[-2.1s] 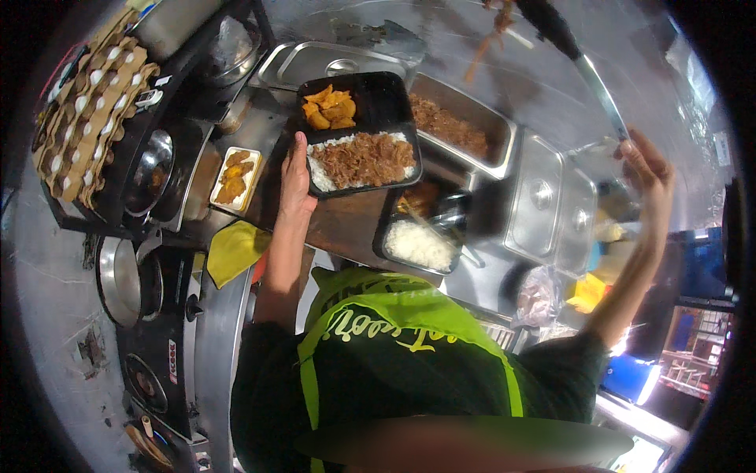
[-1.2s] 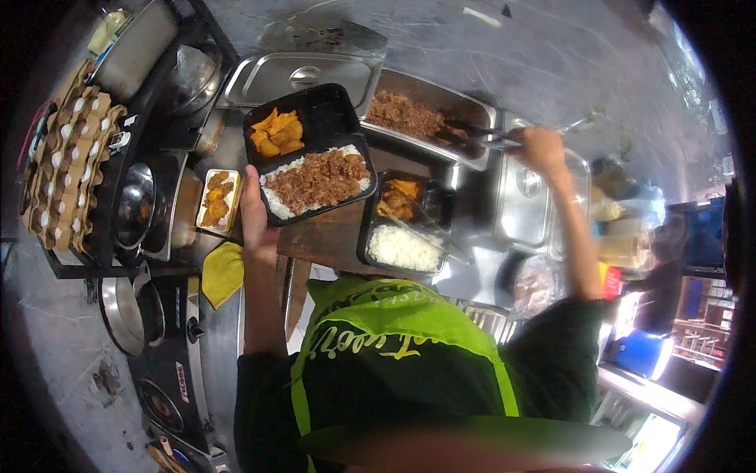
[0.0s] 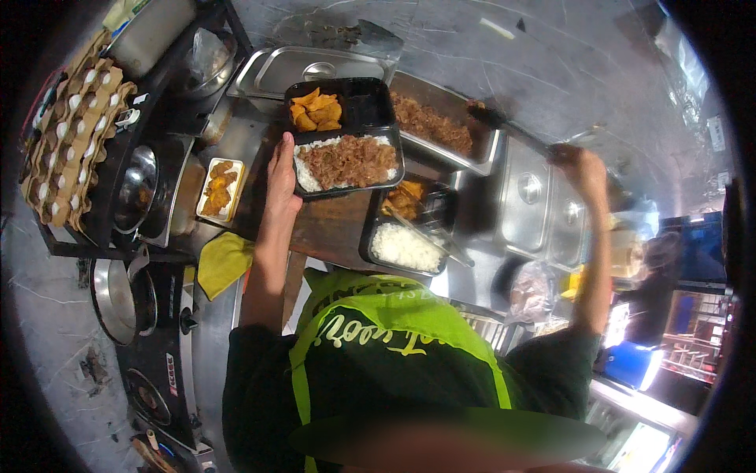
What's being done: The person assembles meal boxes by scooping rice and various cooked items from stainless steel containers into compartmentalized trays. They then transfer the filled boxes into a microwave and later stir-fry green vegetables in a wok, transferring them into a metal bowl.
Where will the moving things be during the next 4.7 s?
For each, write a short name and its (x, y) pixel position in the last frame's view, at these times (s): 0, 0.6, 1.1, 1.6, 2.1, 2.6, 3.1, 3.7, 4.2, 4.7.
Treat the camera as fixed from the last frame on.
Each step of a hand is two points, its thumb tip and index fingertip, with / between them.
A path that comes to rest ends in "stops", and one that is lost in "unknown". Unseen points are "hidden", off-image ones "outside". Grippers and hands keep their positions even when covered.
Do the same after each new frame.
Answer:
black meal tray with rice and brown beef: (344, 136) (357, 138) (352, 145) (332, 165) (281, 180) (289, 200) (307, 210) (296, 186) (288, 184) (288, 184)
black-tipped tongs: (517, 132) (444, 160) (419, 174) (427, 158) (379, 193) (319, 168) (154, 191) hidden hidden hidden
steel tongs: (431, 238) (431, 238) (431, 238) (431, 238) (431, 238) (431, 238) (431, 238) (431, 238) (429, 231) (487, 224)
steel pan lid: (321, 71) (321, 71) (321, 71) (321, 71) (321, 71) (321, 71) (321, 71) (321, 71) (323, 76) (363, 88)
left hand: (286, 135)/(300, 134) (298, 135)/(316, 135) (289, 149)/(309, 147) (268, 174)/(286, 167) (224, 198)/(242, 186) (239, 213)/(253, 209) (269, 219)/(261, 202) (256, 191)/(262, 189) (307, 86)/(311, 71) (358, 94)/(370, 86)
right hand: (552, 158)/(556, 148) (509, 189)/(508, 159) (484, 187)/(479, 161) (481, 172)/(476, 147) (448, 194)/(442, 168) (336, 190)/(347, 151) (164, 194)/(171, 178) (303, 127)/(308, 114) (447, 251)/(459, 232) (487, 256)/(496, 247)

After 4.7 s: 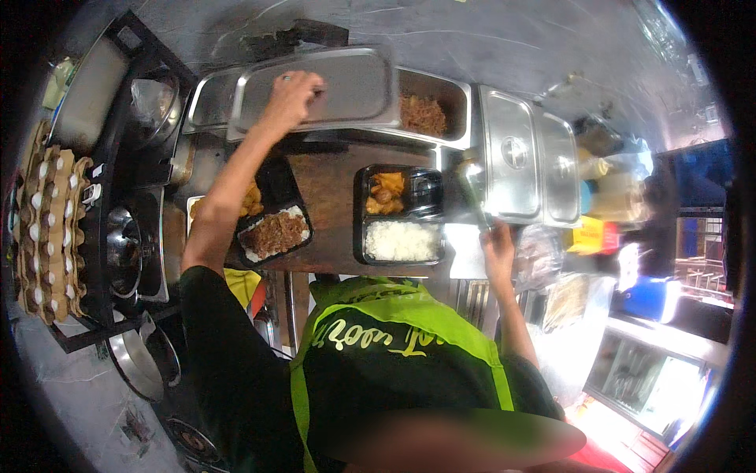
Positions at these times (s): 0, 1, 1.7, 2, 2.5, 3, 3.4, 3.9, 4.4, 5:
black meal tray with rice and orange pieces: (402, 215) (402, 215) (395, 216) (375, 214) (267, 232) (218, 213) (203, 219) (199, 222) (199, 219) (194, 210)
steel tongs: (475, 199) (499, 202) (233, 103) (218, 108) (294, 85) (294, 67) (261, 82) (253, 86) (255, 72) (277, 68)
steel pan lid: (314, 90) (400, 104) (380, 100) (380, 100) hidden hidden hidden hidden hidden hidden
steel pan lid: (215, 99) (215, 99) (215, 99) (262, 89) (338, 87) (371, 100) stops
left hand: (311, 97)/(321, 86) (393, 118)/(391, 117) (375, 201)/(362, 195) (358, 216)/(340, 202) (233, 244)/(238, 241) (196, 236)/(212, 221) (186, 245)/(204, 225) (182, 250)/(199, 230) (183, 245)/(197, 227) (178, 235)/(194, 216)
right hand: (482, 232)/(490, 220) (490, 239)/(500, 228) (277, 102)/(266, 84) (255, 94)/(244, 85) (341, 88)/(330, 71) (331, 78)/(327, 55) (291, 74)/(295, 58) (275, 78)/(280, 64) (279, 63)/(284, 48) (300, 61)/(303, 48)

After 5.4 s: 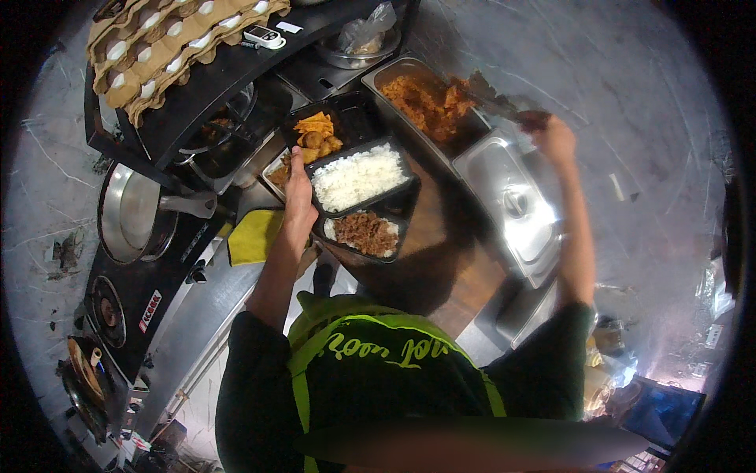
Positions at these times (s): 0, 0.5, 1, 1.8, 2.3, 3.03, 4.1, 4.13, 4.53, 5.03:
black meal tray with rice and orange pieces: (348, 154) (345, 157) (345, 159) (367, 147) (370, 161) (374, 167) (351, 168) (347, 168) (349, 161) (360, 163)
steel tongs: (496, 106) (467, 103) (462, 100) (534, 103) (474, 192) (471, 181) (454, 123) (468, 125) (505, 94) (528, 157)
left hand: (295, 147)/(318, 150) (293, 154)/(315, 153) (294, 155)/(312, 155) (319, 134)/(336, 144) (316, 148)/(338, 152) (317, 152)/(342, 154) (295, 163)/(318, 159) (292, 164)/(315, 159) (295, 154)/(317, 154) (307, 151)/(330, 153)
right hand: (521, 125)/(526, 116) (483, 113)/(493, 109) (471, 104)/(484, 101) (563, 138)/(563, 121) (508, 220)/(508, 195) (514, 203)/(509, 180) (476, 133)/(488, 128) (477, 131)/(490, 127) (540, 117)/(536, 106) (567, 198)/(567, 173)

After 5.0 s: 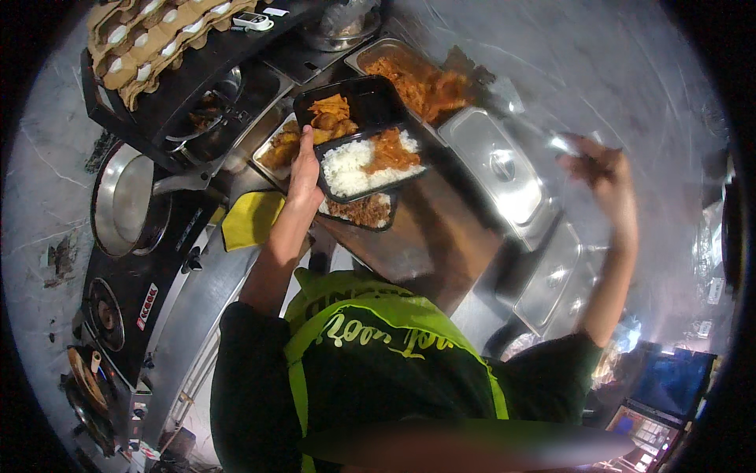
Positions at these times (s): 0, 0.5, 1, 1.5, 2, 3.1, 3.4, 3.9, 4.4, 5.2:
steel tongs: (526, 123) (480, 176) (486, 174) (487, 169) (473, 175) (456, 197) (468, 192) (462, 96) (441, 80) (488, 74)
left hand: (307, 127)/(329, 129) (312, 126)/(335, 131) (309, 129)/(336, 131) (309, 127)/(334, 130) (310, 127)/(336, 130) (310, 128)/(337, 131) (312, 133)/(338, 135) (297, 138)/(324, 136) stops
right hand: (565, 160)/(563, 138) (533, 200)/(526, 173) (534, 198)/(529, 174) (526, 190)/(519, 167) (517, 200)/(511, 175) (510, 221)/(497, 194) (514, 213)/(502, 187) (488, 111)/(492, 107) (460, 85)/(459, 83) (516, 95)/(519, 84)

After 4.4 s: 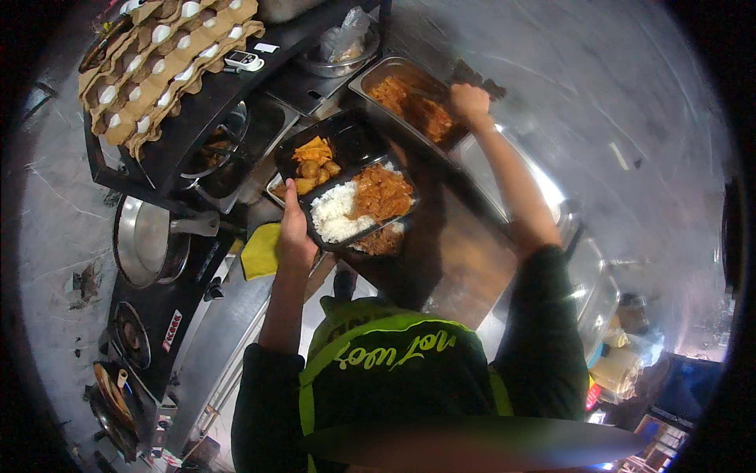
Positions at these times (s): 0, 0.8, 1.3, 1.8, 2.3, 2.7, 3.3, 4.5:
steel tongs: (435, 98) (474, 89) (452, 176) (452, 176) (450, 182) (439, 205) (425, 217) (360, 93)
right hand: (454, 102)/(454, 99) (506, 107)/(508, 94) (497, 201)/(491, 175) (497, 197)/(491, 173) (494, 198)/(482, 178) (485, 231)/(476, 205) (480, 240)/(471, 214) (383, 114)/(386, 82)

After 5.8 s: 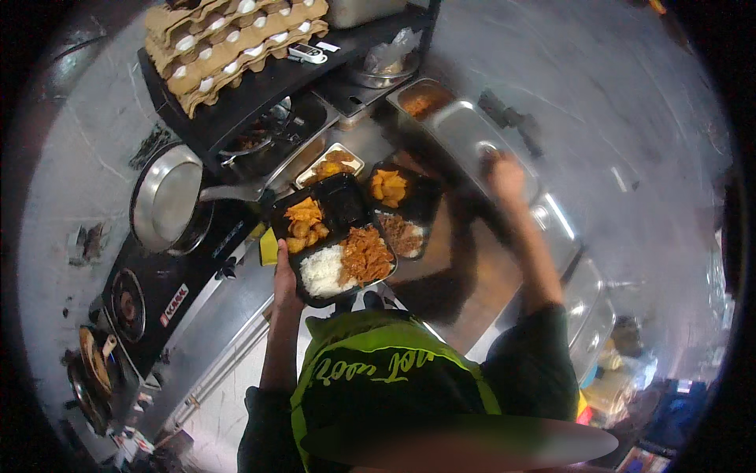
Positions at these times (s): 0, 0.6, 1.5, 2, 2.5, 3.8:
black meal tray with rice and brown beef: (399, 207) (399, 207) (403, 204) (237, 359) (197, 430) (146, 454)
black meal tray with rice and orange pieces: (333, 239) (314, 280) (255, 374) (228, 462) outside (127, 428)
steel pan lid: (484, 151) (445, 122) hidden hidden hidden hidden
left hand: (281, 242)/(303, 233) (269, 306)/(285, 290) (237, 404)/(242, 381) outside/(234, 472) outside (136, 442)/(137, 438)
right hand: (489, 170)/(492, 156) (446, 159)/(450, 149) (435, 175)/(434, 170) (231, 323)/(233, 308) (175, 404)/(180, 395) (146, 434)/(149, 431)

